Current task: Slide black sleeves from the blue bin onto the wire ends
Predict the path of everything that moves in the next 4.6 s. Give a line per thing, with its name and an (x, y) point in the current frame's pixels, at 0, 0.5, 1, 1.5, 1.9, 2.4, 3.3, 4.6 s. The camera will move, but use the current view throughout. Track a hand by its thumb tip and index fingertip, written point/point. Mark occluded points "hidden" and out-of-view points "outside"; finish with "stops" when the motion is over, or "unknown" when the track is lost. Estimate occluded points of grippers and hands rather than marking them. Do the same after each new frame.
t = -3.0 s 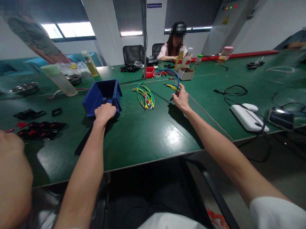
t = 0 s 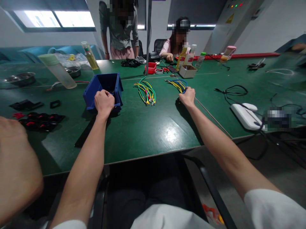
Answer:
left hand: (108, 95)/(110, 95) (103, 91)/(108, 91) (120, 94)/(121, 99) (136, 106)/(138, 103) (135, 106)/(139, 103) (138, 107)/(137, 105) (140, 110)/(141, 110) (143, 111)/(142, 110)
right hand: (181, 95)/(185, 90) (182, 95)/(186, 88) (182, 95)/(186, 88) (181, 95)/(186, 88) (183, 92)/(186, 86) (177, 92)/(176, 89) (166, 98)/(164, 96) (152, 98)/(156, 98)

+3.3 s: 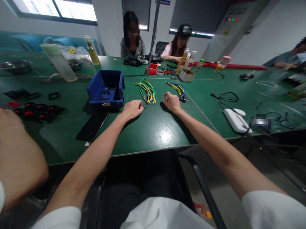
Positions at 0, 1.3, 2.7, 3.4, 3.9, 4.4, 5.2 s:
right hand: (166, 98)/(165, 96) (153, 97)/(157, 98) (156, 97)/(157, 97) (157, 96)/(158, 97) (157, 97)/(158, 98) (158, 96)/(157, 98) (156, 92)/(157, 96)

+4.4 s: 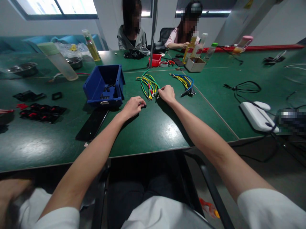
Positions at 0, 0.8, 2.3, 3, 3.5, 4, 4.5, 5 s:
green wire with metal terminals: (156, 83) (155, 79) (168, 70) (170, 71) (174, 85) (177, 83) (180, 81) (177, 80)
small black sleeve: (144, 106) (144, 105) (141, 104) (139, 98) (140, 99) (140, 101) (142, 101) (143, 101)
left hand: (143, 106)/(146, 107) (143, 105)/(145, 106) (141, 104)/(142, 102) (139, 100)/(141, 97) (140, 100)/(141, 96) (140, 100)/(141, 100) (143, 102)/(144, 101) (144, 103)/(145, 101)
right hand: (161, 91)/(160, 92) (158, 86)/(159, 91) (159, 85)/(163, 88) (151, 98)/(161, 94) (154, 97)/(161, 94) unknown

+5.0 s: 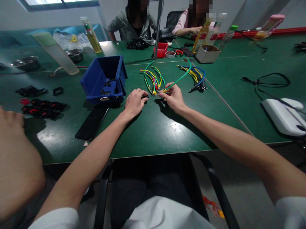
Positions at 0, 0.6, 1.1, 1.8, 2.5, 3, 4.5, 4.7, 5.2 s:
green wire with metal terminals: (187, 73) (188, 67) (185, 72) (184, 71) (180, 71) stops
left hand: (147, 99)/(148, 97) (147, 99)/(148, 97) (148, 100)/(149, 98) (151, 101)/(152, 99) (152, 101)/(152, 99) (152, 100)/(152, 99) (152, 100)/(153, 98) (152, 99)/(153, 98) (155, 100)/(152, 97)

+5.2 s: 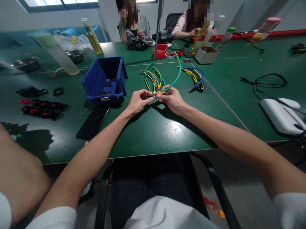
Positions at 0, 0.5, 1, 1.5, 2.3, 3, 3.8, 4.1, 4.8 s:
green wire with metal terminals: (180, 71) (182, 70) (184, 71) (185, 70) (184, 68) (176, 82) (176, 79) (179, 75) (183, 69)
left hand: (156, 100)/(153, 97) (151, 100)/(152, 94) (151, 94)/(151, 91) (150, 96)/(151, 92) (153, 99)/(153, 92) stops

